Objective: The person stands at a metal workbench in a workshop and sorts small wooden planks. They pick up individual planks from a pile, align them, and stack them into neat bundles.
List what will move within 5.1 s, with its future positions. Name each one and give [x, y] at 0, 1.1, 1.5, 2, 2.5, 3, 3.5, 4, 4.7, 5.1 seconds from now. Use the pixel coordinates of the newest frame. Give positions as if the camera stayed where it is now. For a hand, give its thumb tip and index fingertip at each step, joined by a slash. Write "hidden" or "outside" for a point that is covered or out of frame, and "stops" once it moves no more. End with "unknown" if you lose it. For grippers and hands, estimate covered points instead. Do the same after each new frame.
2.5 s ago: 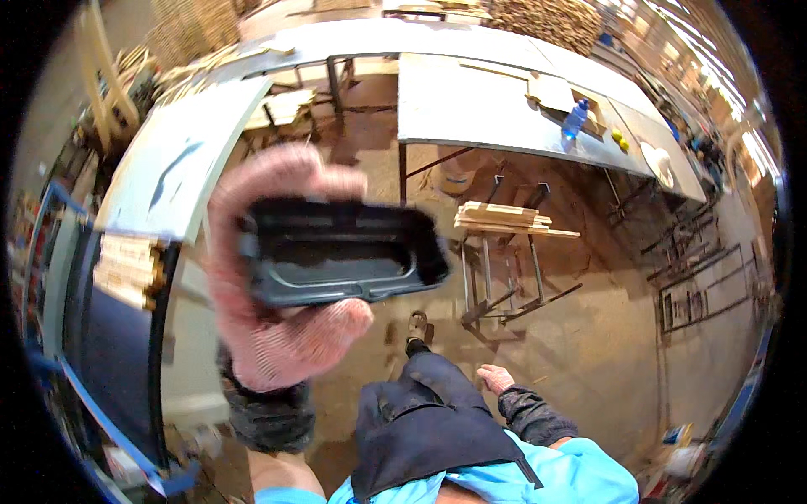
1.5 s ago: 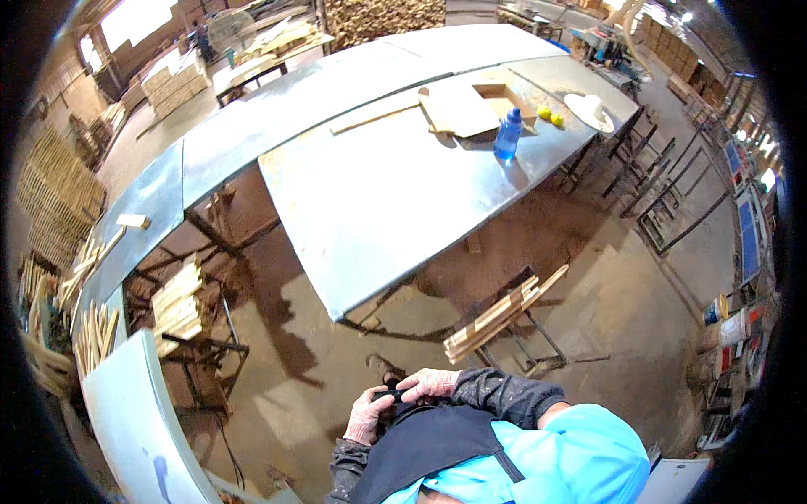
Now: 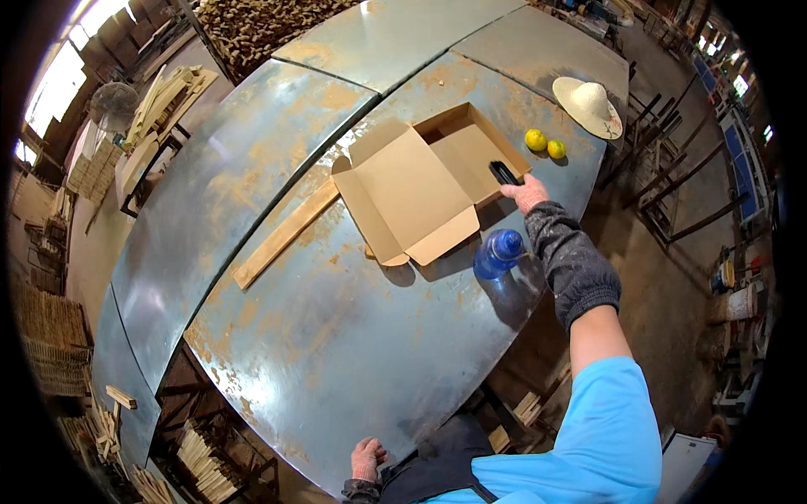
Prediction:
black plastic cover: [504, 174] [466, 181] [466, 181] [466, 181] hidden hidden hidden hidden hidden hidden
cardboard box with lid: [429, 183] [429, 183] [429, 183] [424, 182] [468, 125] [464, 165] stops
left hand: [377, 442]/[375, 438] [361, 488]/[361, 486] [377, 492]/[379, 494] [388, 473]/[397, 479] [389, 460]/[388, 464] [372, 472]/[374, 466] outside unknown
right hand: [508, 191]/[523, 181] [423, 402]/[425, 385] [430, 317]/[435, 294] [412, 265]/[417, 245] [449, 200]/[475, 178] [382, 407]/[388, 400] [363, 482]/[356, 480] [335, 501]/[336, 496] [328, 486]/[328, 486] outside

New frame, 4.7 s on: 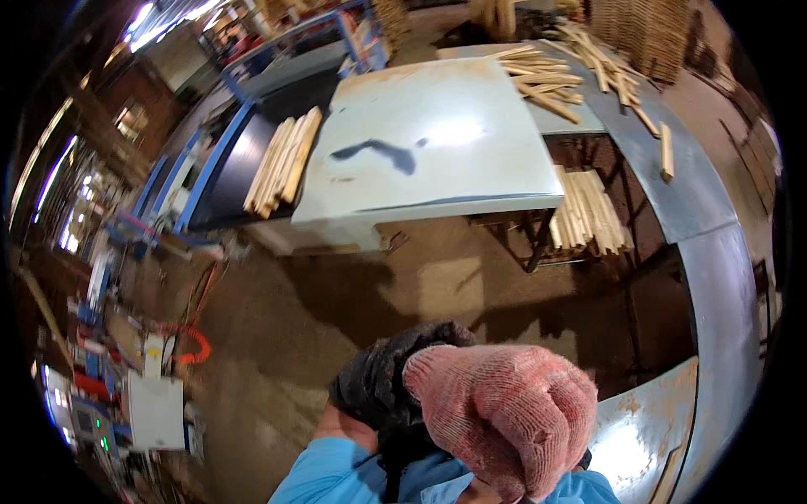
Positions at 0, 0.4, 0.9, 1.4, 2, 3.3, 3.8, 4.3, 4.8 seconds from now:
left hand: outside/[514, 494] [298, 448]/[335, 443] [165, 327]/[186, 332] [322, 309]/[380, 309] [537, 280]/[541, 286] [614, 213]/[613, 220] [591, 221]/[588, 229] [571, 258]/[564, 266] [582, 256]/[572, 262]
right hand: [510, 383]/[508, 378] [483, 358]/[483, 355] [444, 351]/[446, 348] [490, 365]/[493, 365] [538, 376]/[542, 372] [618, 314]/[617, 317] [643, 245]/[644, 250] [656, 215]/[653, 220] [654, 215]/[654, 221]

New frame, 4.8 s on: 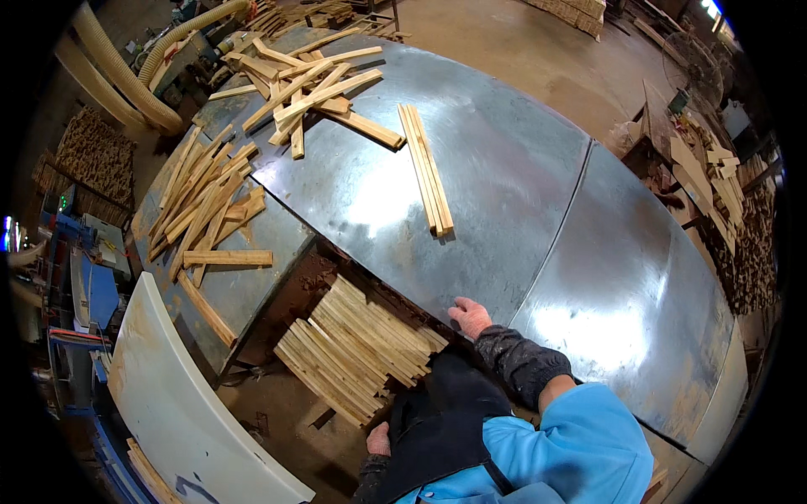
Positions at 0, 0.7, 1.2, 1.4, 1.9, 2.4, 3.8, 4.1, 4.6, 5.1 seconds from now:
bundle of wooden planks: [426, 169] [426, 169] [421, 157] [428, 151] [441, 142] [443, 138] [444, 162] [440, 170] stops
pair of wooden planks: [363, 125] [363, 125] [363, 125] [363, 125] [363, 125] [369, 124] [425, 170] stops
left hand: [389, 425]/[385, 424] [377, 418]/[383, 421] [393, 406]/[395, 406] [395, 387]/[399, 394] [386, 228]/[375, 230] [398, 143]/[365, 136] [462, 245]/[438, 221] [458, 245]/[442, 229] [457, 243]/[441, 234] [436, 225]/[422, 220]
right hand: [451, 310]/[458, 300] [438, 254]/[462, 229] [432, 222]/[449, 196] [453, 212]/[466, 185] [461, 196]/[476, 171] [460, 199]/[472, 173] [459, 220]/[476, 194] [458, 220]/[473, 201] [445, 208]/[468, 185] [438, 207]/[457, 177]

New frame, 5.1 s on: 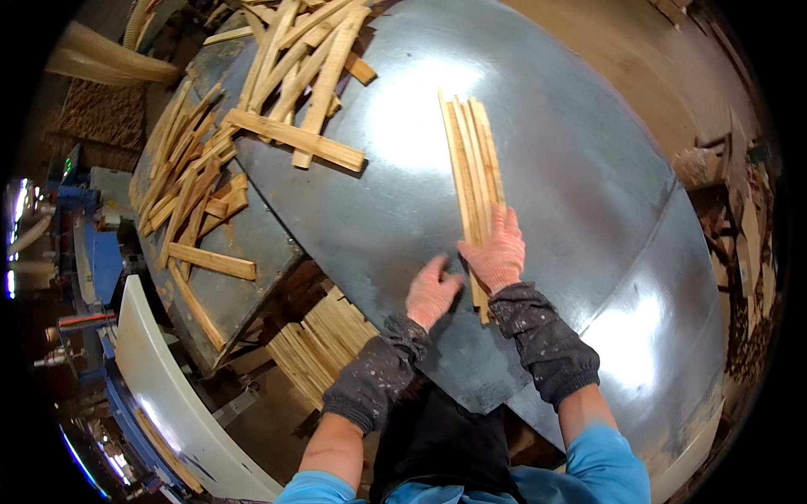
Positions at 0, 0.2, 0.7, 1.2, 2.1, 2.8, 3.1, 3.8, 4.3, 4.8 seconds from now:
bundle of wooden planks: [477, 195] [476, 192] [474, 188] [481, 190] [472, 185] [472, 176] [470, 176] [470, 182] stops
wooden plank: [295, 139] [295, 139] [300, 159] [454, 196] hidden hidden hidden hidden hidden hidden
wooden plank: [328, 86] [328, 86] [328, 86] [328, 86] [415, 175] [442, 168] [438, 164] hidden hidden hidden
wooden plank: hidden [301, 81] [301, 81] [301, 81] [301, 81] [331, 72] [335, 71] [409, 181] [442, 189] [444, 181]
pair of wooden planks: hidden hidden hidden hidden [284, 107] [284, 107] [284, 107] [284, 107] [284, 107] [304, 96]
left hand: [457, 273]/[441, 253] [378, 181]/[332, 180] [351, 204]/[329, 184] [478, 296]/[462, 252] [430, 254]/[417, 220] [310, 114]/[295, 87] [306, 105]/[296, 82] [413, 220]/[408, 218] [403, 195]/[394, 188] [299, 128]/[283, 128]

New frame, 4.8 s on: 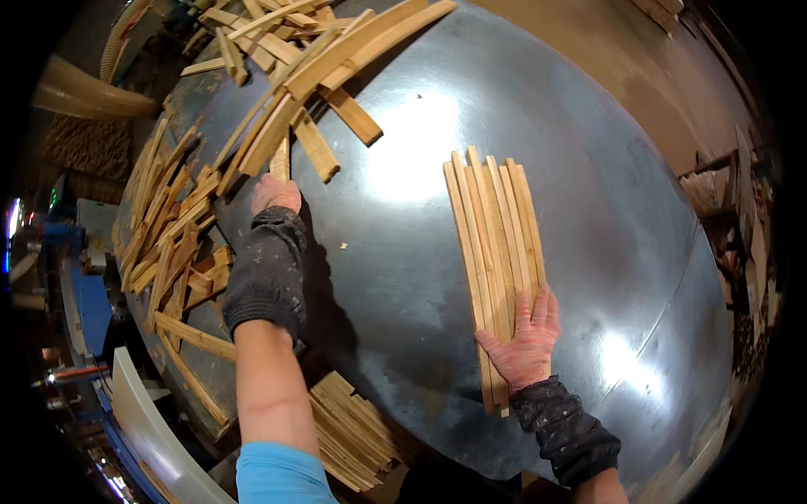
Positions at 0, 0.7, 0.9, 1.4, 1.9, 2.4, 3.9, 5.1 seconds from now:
bundle of wooden planks: [498, 265] [490, 270] [488, 279] [483, 290] [478, 283] [477, 284] [497, 357] [500, 390]
pair of wooden planks: [280, 151] [322, 210] [405, 318] [448, 320] [454, 310] [454, 306] hidden hidden
wide wooden plank: [311, 141] [311, 141] [311, 141] [311, 141] [311, 141] [311, 141] [472, 367] [461, 380]
left hand: [276, 190]/[257, 188] [361, 262]/[325, 231] [433, 406]/[406, 356] [475, 391]/[452, 346] [475, 377]/[447, 334] [324, 234]/[288, 210] [473, 417]/[459, 379] [460, 460]/[445, 453]
right hand: [478, 337]/[516, 293] [477, 337]/[517, 294] [477, 335]/[517, 291] [477, 331]/[517, 288] [478, 329]/[516, 286] [477, 331]/[515, 288] [532, 390]/[549, 363] [484, 280]/[481, 252]

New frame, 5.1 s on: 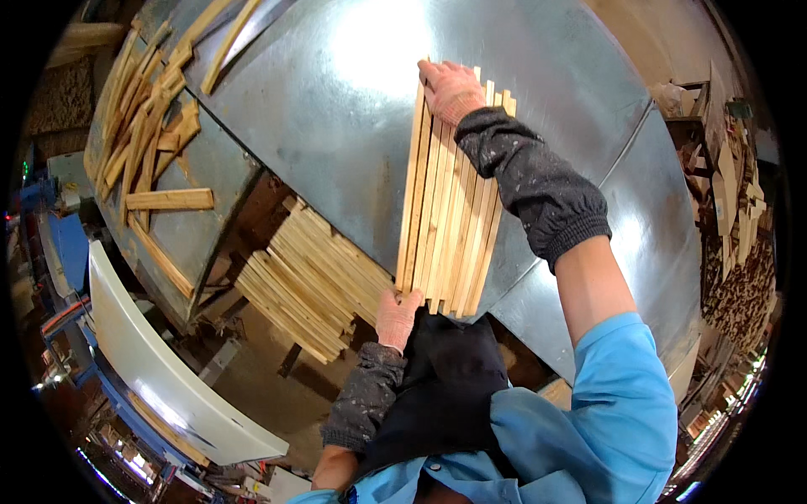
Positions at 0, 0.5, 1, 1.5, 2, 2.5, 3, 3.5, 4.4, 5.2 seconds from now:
bundle of wooden planks: [451, 199] [455, 199] [459, 201] [462, 189] [462, 189] [461, 192] [457, 194] [458, 227] [467, 190] [457, 194]
wide wooden plank: [411, 183] [401, 165] stops
thin wooden plank: [421, 189] [419, 192] [348, 148] [332, 150] [334, 157] [334, 157] [334, 157] [334, 157] [314, 143] [285, 204]
thin wooden plank: hidden hidden hidden hidden [456, 195] [457, 196] [462, 220] [426, 216] [336, 149] [297, 198]
left hand: [417, 292]/[403, 289] [420, 289]/[409, 288] [373, 264]/[369, 265] [362, 261]/[341, 251] [433, 320]/[432, 320] [438, 315]/[447, 313] [456, 333]/[448, 324] [428, 316]/[422, 293] [363, 218]/[345, 211] [339, 281]/[321, 269]
right hand: [428, 85]/[427, 65] [423, 78]/[422, 58] [431, 58]/[443, 27] [487, 81]/[487, 64] [475, 86]/[475, 71] [475, 88]/[477, 65] [489, 90]/[499, 60] [412, 90]/[432, 52] [458, 226]/[471, 198] [395, 264]/[399, 234]

